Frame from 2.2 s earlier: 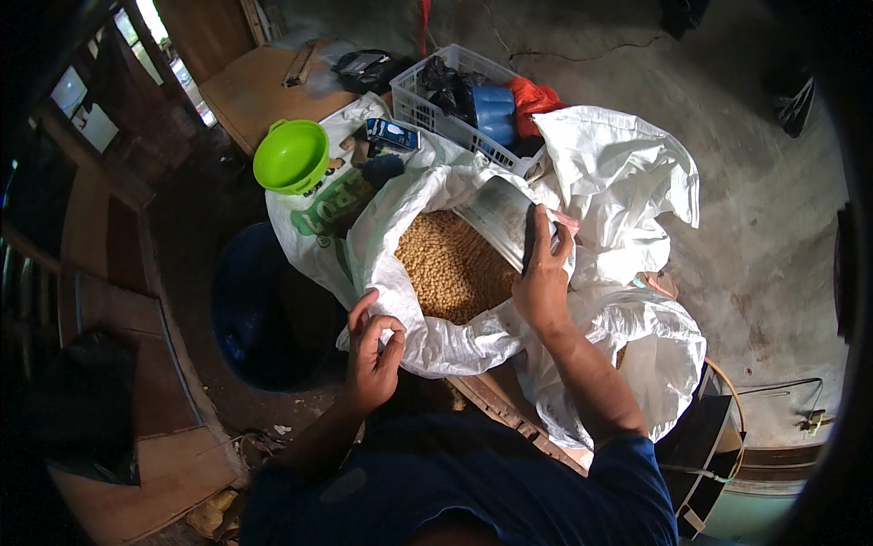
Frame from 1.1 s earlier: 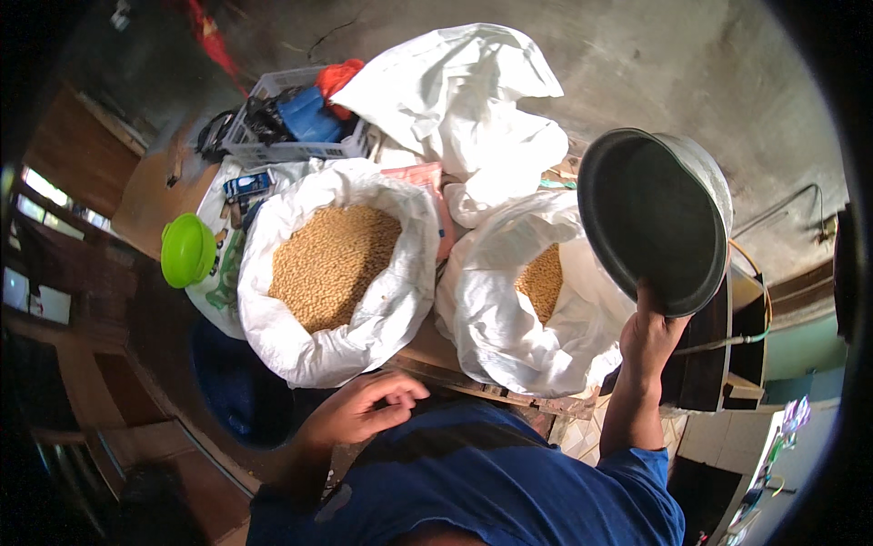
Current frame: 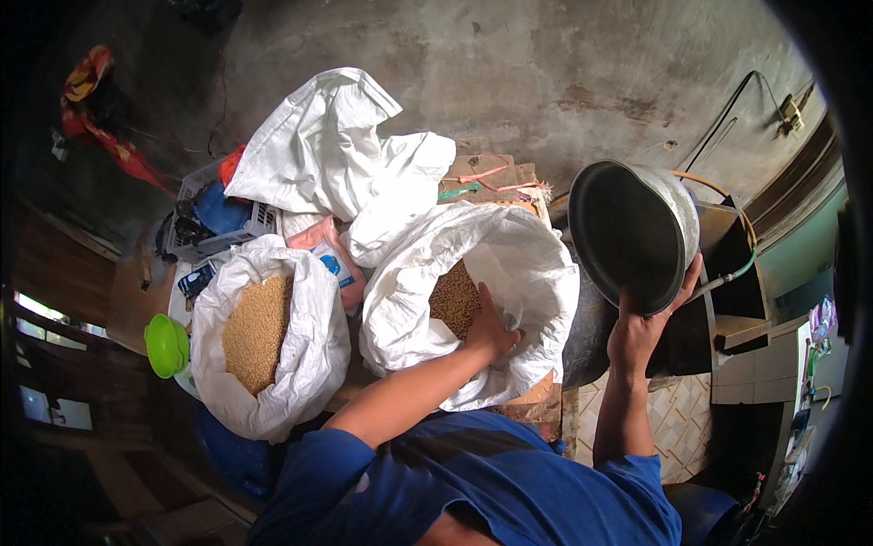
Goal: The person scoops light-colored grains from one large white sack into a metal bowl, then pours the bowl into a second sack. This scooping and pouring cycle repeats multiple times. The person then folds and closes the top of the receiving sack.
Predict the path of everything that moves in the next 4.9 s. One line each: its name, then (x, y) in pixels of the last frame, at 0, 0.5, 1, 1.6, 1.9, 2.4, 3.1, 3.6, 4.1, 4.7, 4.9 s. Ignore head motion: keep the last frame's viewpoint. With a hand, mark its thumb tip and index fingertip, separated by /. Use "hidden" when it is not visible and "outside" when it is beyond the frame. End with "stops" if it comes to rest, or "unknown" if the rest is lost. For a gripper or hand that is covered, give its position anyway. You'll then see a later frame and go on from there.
metal bowl: (634, 236) (645, 222) (625, 198) (426, 296) (457, 313) (470, 264) (457, 285) (467, 284) (477, 308) (495, 307) (494, 313)
white woven sack with green 50 kg print: (468, 303) (402, 299) (409, 298) (454, 313) (432, 320) (449, 297) (446, 311) (459, 301) (454, 318) (448, 313) (441, 301)
left hand: (519, 329)/(485, 293) (404, 328)/(408, 314) (413, 368)/(405, 330) (369, 373)/(362, 347) (318, 377)/(314, 345) (340, 401)/(334, 375) (363, 363)/(384, 344) (397, 324)/(420, 308) (365, 347)/(362, 330) (434, 409)/(419, 364) (392, 372)/(373, 345)
right hand: (633, 278)/(690, 250) (640, 267)/(701, 243) (620, 271)/(647, 233) (486, 324)/(450, 257) (500, 318)/(475, 270) (490, 282)/(487, 233) (458, 326)/(469, 264) (454, 324)/(486, 276) (483, 332)/(471, 318) (513, 337)/(500, 314) (531, 347)/(515, 328)

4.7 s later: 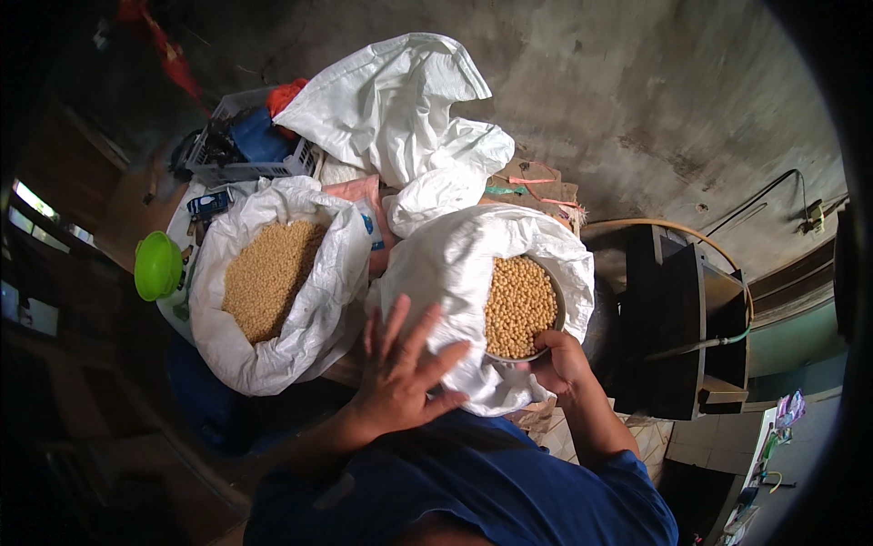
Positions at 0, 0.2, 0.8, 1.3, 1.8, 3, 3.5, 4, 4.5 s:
metal bowl: (522, 308) (523, 314) (372, 275) (280, 215) (263, 224) (361, 161) (447, 177) (648, 268) (661, 294)
white woven sack with green 50 kg print: (475, 303) (469, 290) (522, 294) (522, 294) (522, 294) (522, 294) (522, 294) (522, 294) (468, 308)
white woven sack of grains: (278, 284) (278, 284) (278, 284) (278, 284) (265, 291) (239, 276) (251, 265) stops
left hand: (464, 395)/(457, 346) (421, 349)/(408, 317) (421, 378)/(418, 340) (263, 408)/(258, 374) (232, 342)/(195, 316) (135, 296)/(133, 272) (162, 359)/(127, 349) (477, 409)/(489, 373) (540, 359)/(508, 300)
right hand: (534, 341)/(523, 316) (552, 355)/(539, 333) (423, 315)/(405, 278) (317, 240)/(290, 180) (310, 235)/(268, 205) (393, 194)/(383, 186) (479, 236)/(460, 208) (639, 325)/(638, 305) (649, 340)/(648, 334)

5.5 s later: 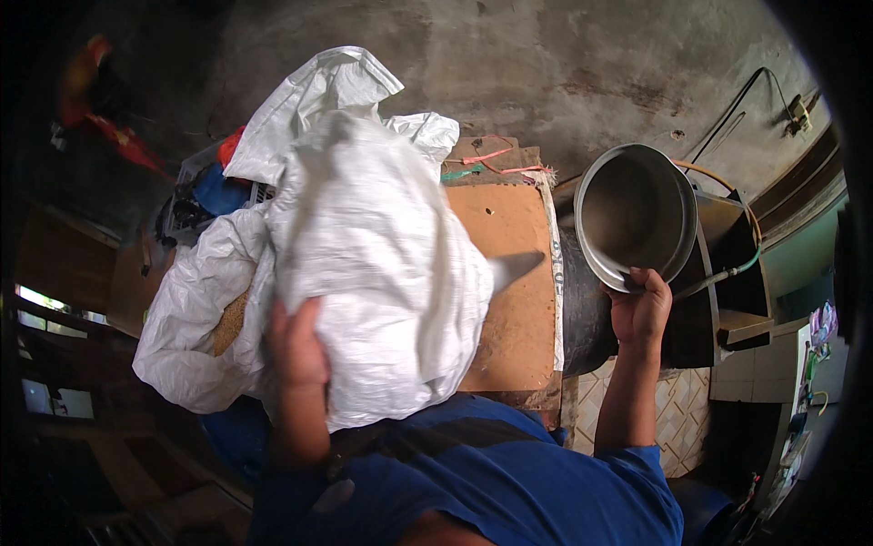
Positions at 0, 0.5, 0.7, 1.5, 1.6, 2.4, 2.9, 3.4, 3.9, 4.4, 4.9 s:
metal bowl: (634, 218) (609, 204) (471, 272) (455, 269) (466, 272) (459, 275) (477, 284) (495, 293) (513, 301) (521, 303) hidden
white woven sack with green 50 kg print: (385, 273) (430, 290) (410, 287) (413, 303) (424, 301) (471, 291) (472, 279) (476, 292) (445, 310) (448, 301) (465, 293)
left hand: (314, 299)/(305, 270) (488, 369)/(482, 336) (442, 378)/(432, 342) (313, 348)/(310, 304) (336, 360)/(327, 316) (382, 350)/(387, 337) (418, 305)/(426, 283) (388, 322)/(393, 301) (330, 347)/(333, 332) (358, 339)/(367, 327) (388, 301)/(384, 286)
right hand: (638, 269)/(632, 263) (621, 277)/(612, 262) (537, 326)/(543, 243) (505, 300)/(489, 234) (505, 286)/(494, 227) (464, 301)/(478, 240) (452, 316)/(477, 265) (482, 310)/(488, 288) (494, 325)/(492, 294) (515, 333)/(531, 287) (512, 289)/(512, 276)

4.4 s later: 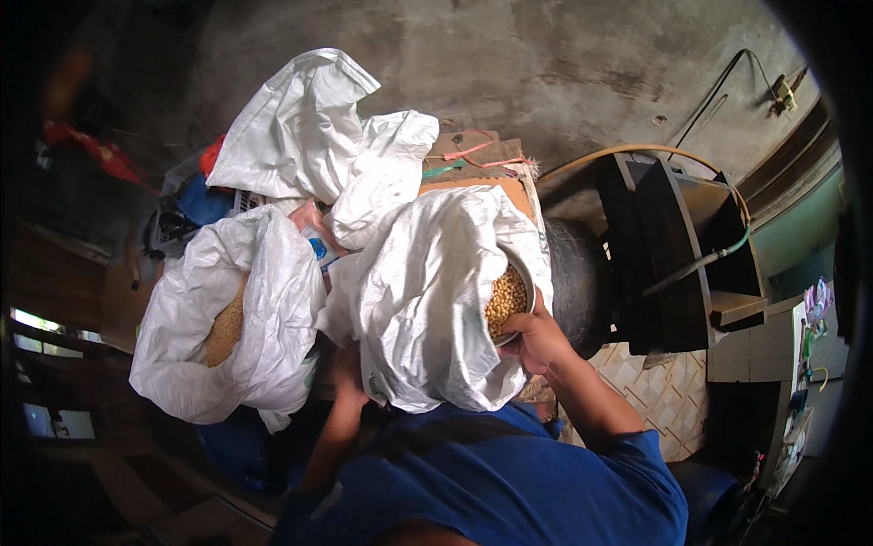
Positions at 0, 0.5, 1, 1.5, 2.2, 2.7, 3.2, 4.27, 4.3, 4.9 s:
metal bowl: (509, 296) hidden hidden hidden (518, 281) (450, 219) (240, 236) (239, 309) stops
white woven sack with green 50 kg print: (436, 298) (453, 289) (499, 287) (476, 295) (420, 297) (408, 316) (369, 344) (369, 344) (369, 344) (412, 309)
left hand: (349, 341)/(357, 328) (376, 302)/(371, 287) (415, 314)/(411, 290) (389, 384)/(350, 342) (396, 355)/(373, 318) (388, 373)/(368, 342) (391, 388)/(385, 356) (388, 393)/(388, 361) (386, 393)/(386, 362) (359, 400)/(342, 359)
right hand: (505, 326)/(518, 280) (500, 283)/(500, 270) (517, 302)/(508, 291) (511, 308)/(499, 295) (543, 324)/(534, 299) (496, 275)/(476, 245) (262, 249)/(254, 221) (236, 300)/(225, 236) (242, 298)/(228, 234) (412, 371)/(383, 333)

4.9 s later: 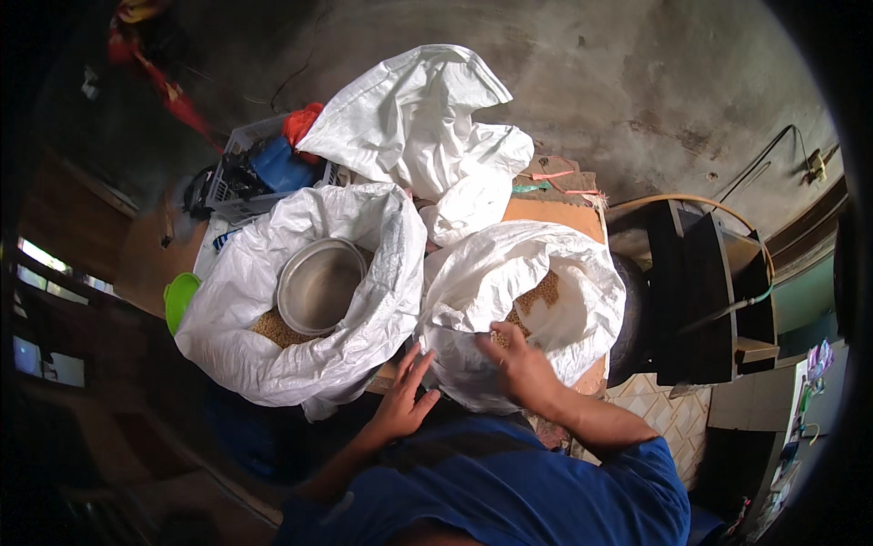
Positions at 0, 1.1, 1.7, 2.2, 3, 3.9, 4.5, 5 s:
white woven sack with green 50 kg print: (521, 311) (600, 225) (683, 274) (649, 235) (112, 296) (149, 343) (146, 334) (154, 307)
left hand: (440, 395)/(428, 353) (460, 349)/(457, 320) (487, 329)/(487, 283) (344, 256)/(377, 189) unknown
right hand: (501, 370)/(482, 332) (784, 135)/(775, 80) unknown

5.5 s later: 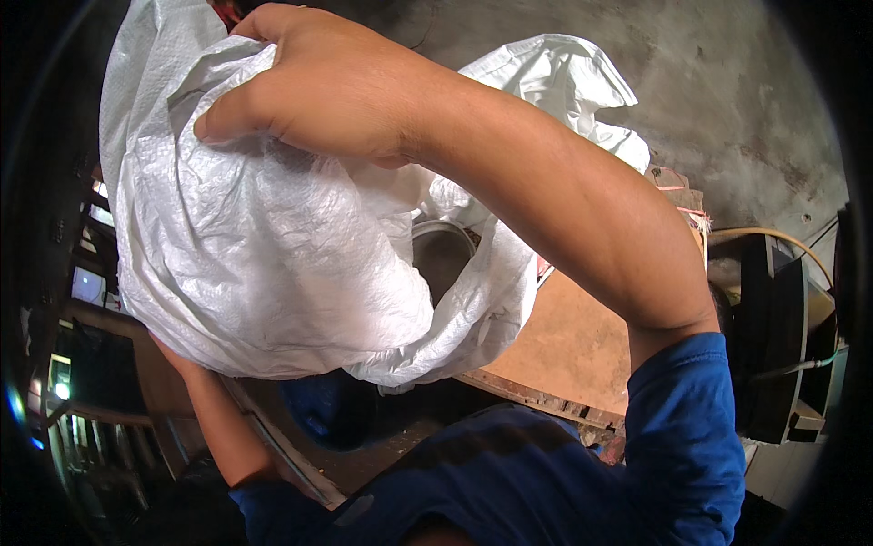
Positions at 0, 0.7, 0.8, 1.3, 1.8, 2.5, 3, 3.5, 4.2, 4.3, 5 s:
white woven sack with green 50 kg print: (252, 225) (263, 194) (263, 194) (264, 179) (271, 163) (274, 156) (285, 150) (293, 141) (274, 144) (272, 145) (268, 151)
left hand: (160, 310)/(159, 291) (118, 271)/(125, 248) (113, 268)/(119, 245) (79, 240)/(91, 225) (54, 220)/(72, 206) (39, 201)/(57, 187) (36, 187)/(51, 174) (36, 173)/(47, 160) (26, 196)/(39, 180) (25, 199)/(38, 182) (22, 221)/(29, 206)
right hand: (220, 139)/(251, 50) (271, 86)/(289, 11) (274, 81)/(292, 7) (334, 55)/outside (527, 6)/outside (527, 31)/outside (514, 53)/outside (535, 42)/outside (525, 35)/outside (529, 31)/outside (520, 53)/outside

